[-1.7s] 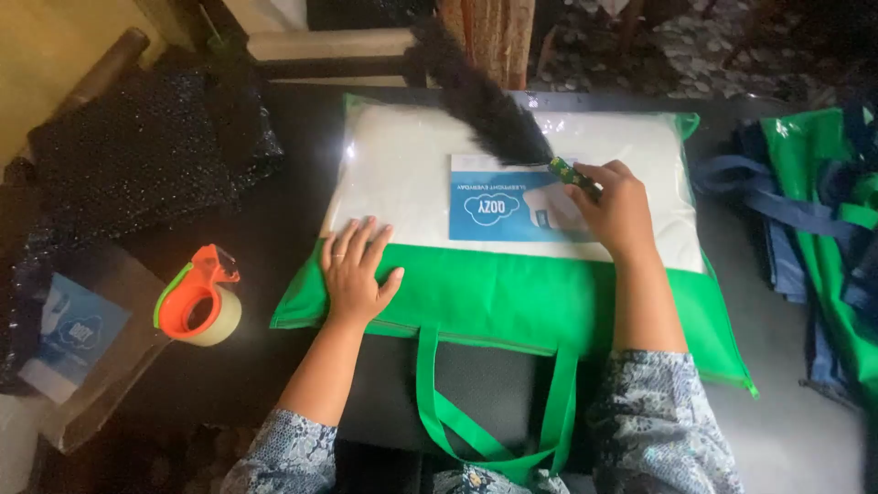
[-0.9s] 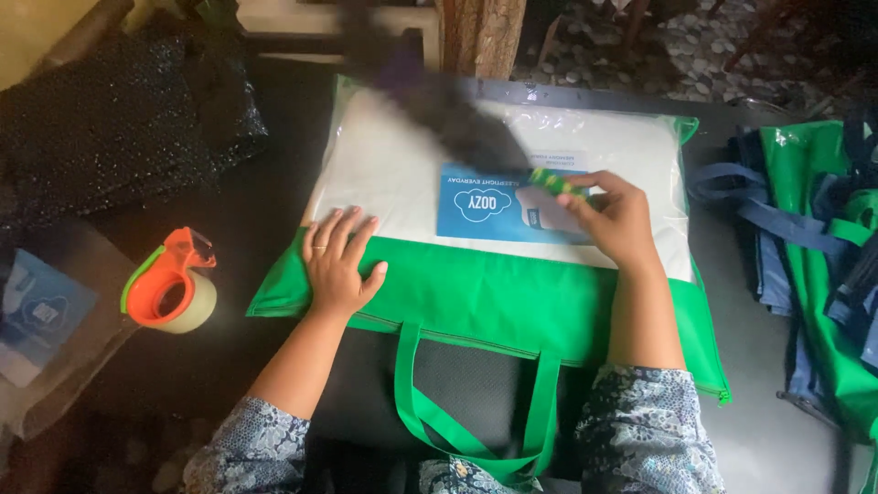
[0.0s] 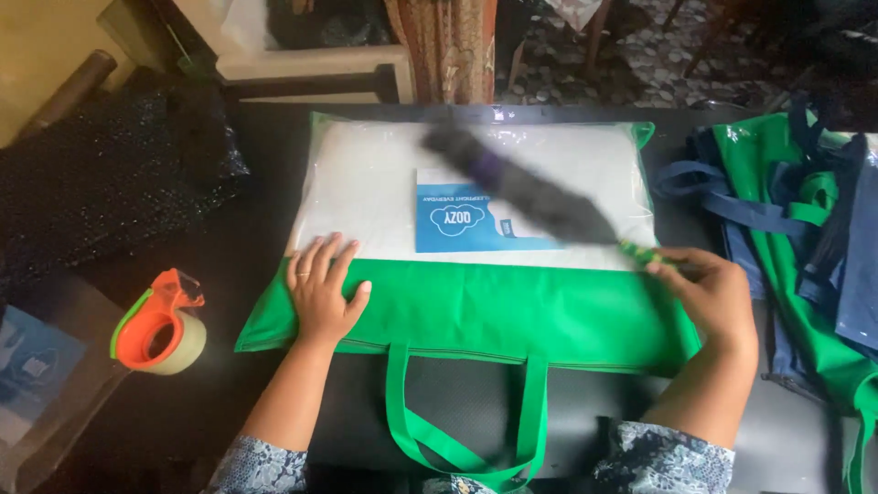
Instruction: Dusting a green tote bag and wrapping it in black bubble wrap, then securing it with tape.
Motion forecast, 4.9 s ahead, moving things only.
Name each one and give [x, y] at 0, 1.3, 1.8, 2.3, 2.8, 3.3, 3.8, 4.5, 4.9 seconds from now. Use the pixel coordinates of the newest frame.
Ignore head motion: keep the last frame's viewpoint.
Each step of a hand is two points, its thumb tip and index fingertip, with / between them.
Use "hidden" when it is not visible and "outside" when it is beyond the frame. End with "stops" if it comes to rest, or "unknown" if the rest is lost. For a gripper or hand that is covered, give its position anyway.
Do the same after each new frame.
feather duster with green handle: [549, 206] [580, 186] [623, 263] [658, 208] [724, 187] [713, 204] [441, 132] [408, 160] [587, 149]
left hand: [367, 280]/[357, 245] [368, 281]/[359, 245] [370, 280]/[360, 246] [369, 281]/[360, 246] [370, 281]/[361, 245] [369, 281]/[360, 247] [265, 258]/[270, 247] [229, 259]/[256, 246] [229, 258]/[258, 247]
right hand: [650, 268]/[654, 255] [668, 251]/[686, 245] [790, 255]/[776, 260] [821, 265]/[798, 284] [858, 289]/[806, 276] [870, 309]/[816, 299] [509, 168]/[523, 158] [471, 189]/[485, 180] [583, 172]/[582, 167]

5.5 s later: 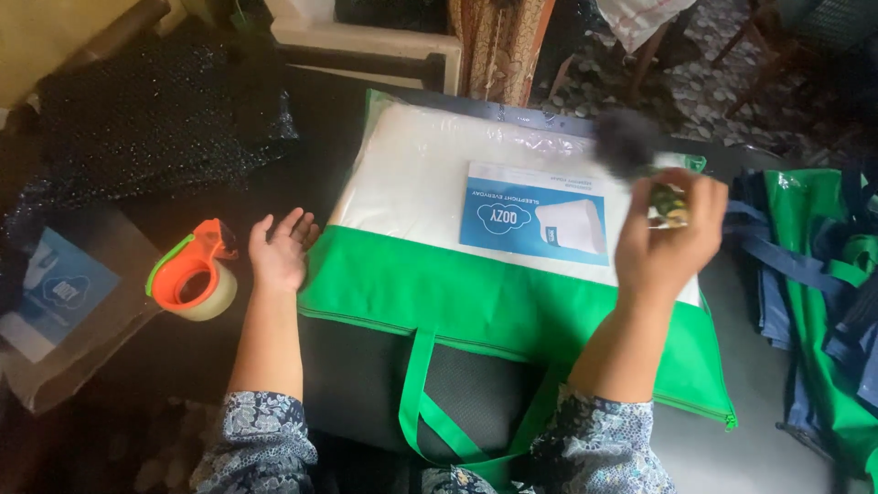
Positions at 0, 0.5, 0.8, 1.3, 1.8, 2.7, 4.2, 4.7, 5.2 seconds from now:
feather duster with green handle: [639, 162] [480, 223] [458, 161] [428, 229] [414, 252] [790, 265] [748, 263] [733, 357] [565, 306]
left hand: [270, 217]/[298, 212] [228, 225]/[272, 205] [234, 223]/[277, 207] [232, 222]/[272, 204] [236, 222]/[278, 210] [263, 217]/[292, 212] [276, 215]/[299, 212] [281, 217]/[301, 213] [302, 222]/[315, 216]
right hand: [647, 183]/[660, 180] [576, 258]/[583, 241] [498, 213]/[506, 201] [521, 246]/[527, 225] [496, 263]/[493, 243] [869, 286]/[875, 290] [716, 270]/[743, 270] [773, 380]/[833, 366] [734, 353]/[740, 341]

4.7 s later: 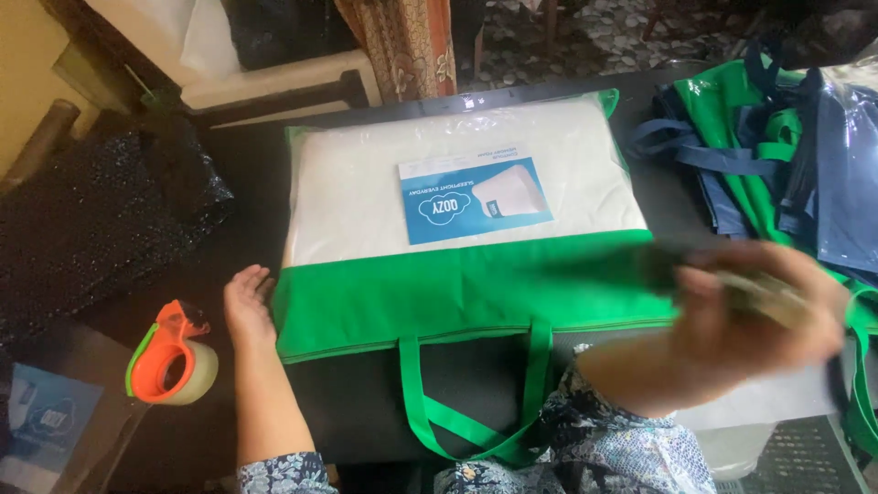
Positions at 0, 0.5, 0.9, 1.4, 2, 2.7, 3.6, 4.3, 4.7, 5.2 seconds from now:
feather duster with green handle: [665, 270] [519, 278] [681, 319] [548, 313] [590, 302] [805, 339] [764, 286] stops
left hand: [237, 279]/[255, 268] [256, 277]/[268, 266] [293, 277]/[286, 258] [294, 275]/[285, 261] stops
right hand: [694, 281]/[742, 250] [675, 265]/[680, 251] [867, 328]/[846, 331] [693, 299]/[686, 303] [743, 320]/[734, 319] outside [707, 326]/[705, 311] [710, 322]/[719, 307] [700, 317]/[706, 304] [697, 317]/[707, 305]

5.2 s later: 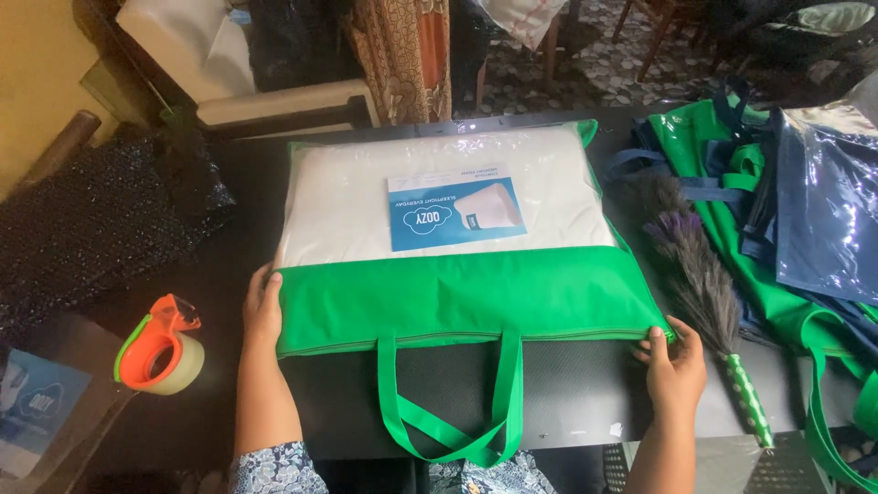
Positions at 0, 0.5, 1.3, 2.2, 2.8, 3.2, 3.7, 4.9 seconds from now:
green tote bag with pillow inside: [447, 236] [446, 236] [447, 221] [436, 179] [435, 220] [439, 220] stops
feather duster with green handle: [708, 295] [708, 295] [708, 295] [708, 295] [708, 295] [708, 295] [708, 295] [538, 209]
left hand: [274, 277]/[275, 265] [269, 271]/[277, 288] [123, 259]/[61, 252] [295, 252]/[271, 258] [275, 289]/[262, 299] [275, 290]/[264, 297] [278, 292]/[263, 294] [284, 294]/[272, 290]
right hand: [657, 331]/[668, 320] [630, 339]/[640, 327] [739, 256]/[778, 218] [593, 249]/[593, 236] [606, 296]/[610, 280] [612, 298]/[615, 284] [618, 311]/[626, 274] [643, 331]/[638, 276]

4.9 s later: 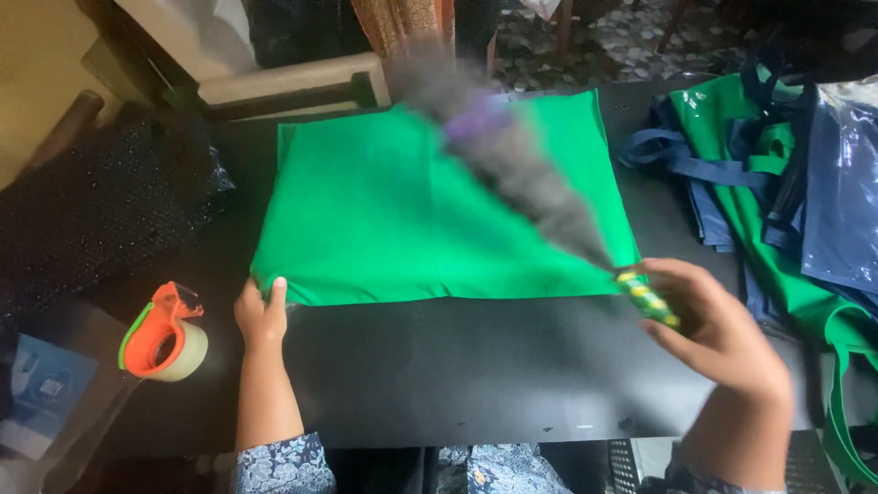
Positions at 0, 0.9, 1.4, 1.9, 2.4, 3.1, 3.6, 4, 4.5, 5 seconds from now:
feather duster with green handle: [538, 195] [407, 158] [452, 136] [412, 159] [381, 194] [517, 144] [469, 208] [546, 127] [560, 122] [605, 196]
left hand: [278, 281]/[267, 276] [286, 276]/[256, 261] [261, 272]/[260, 260] [327, 288]/[299, 258] [377, 298]/[365, 256] [374, 294]/[361, 258] stops
right hand: [647, 326]/[644, 268] [495, 209]/[483, 185] [504, 192]/[504, 174] [499, 198]/[500, 184] [493, 207]/[495, 197] [617, 179]/[621, 178] [609, 203]/[606, 198] [641, 173]/[642, 172] [637, 170]/[640, 169] [775, 193]/[755, 201]

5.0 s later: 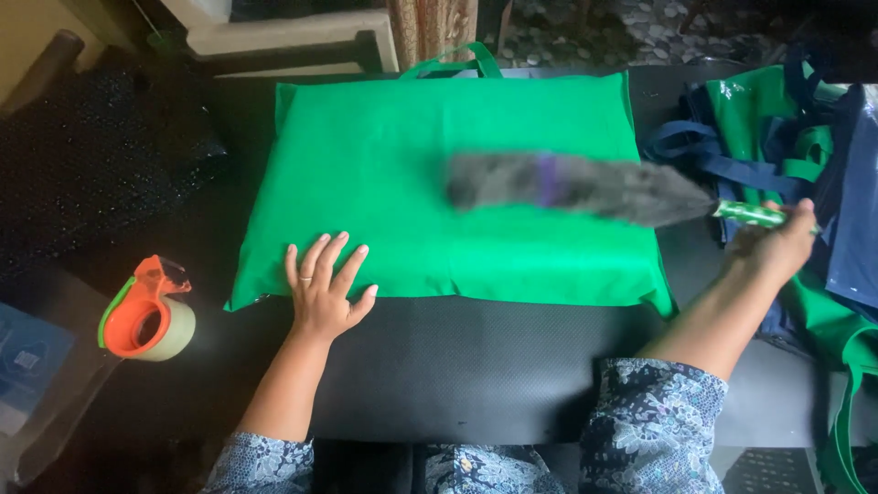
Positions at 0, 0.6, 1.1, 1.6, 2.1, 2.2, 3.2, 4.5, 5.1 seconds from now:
feather duster with green handle: [624, 192] [639, 202] [666, 179] [722, 153] [723, 136] [691, 110] [483, 92] [522, 92] [361, 174]
left hand: [373, 285]/[364, 250] [373, 285]/[364, 249] [247, 267]/[244, 236] [241, 259]/[251, 242] [239, 258]/[250, 242] [238, 257]/[250, 239] [218, 245]/[250, 233] [228, 250]/[254, 238] [155, 272]/[202, 238]
right hand: [809, 205]/[786, 211] [816, 228]/[805, 228] [842, 232]/[820, 237] [866, 256]/[833, 249] [859, 239]/[840, 220] [818, 177]/[809, 161] [508, 115]/[507, 109] [574, 114]/[578, 113] [473, 202]/[476, 187]

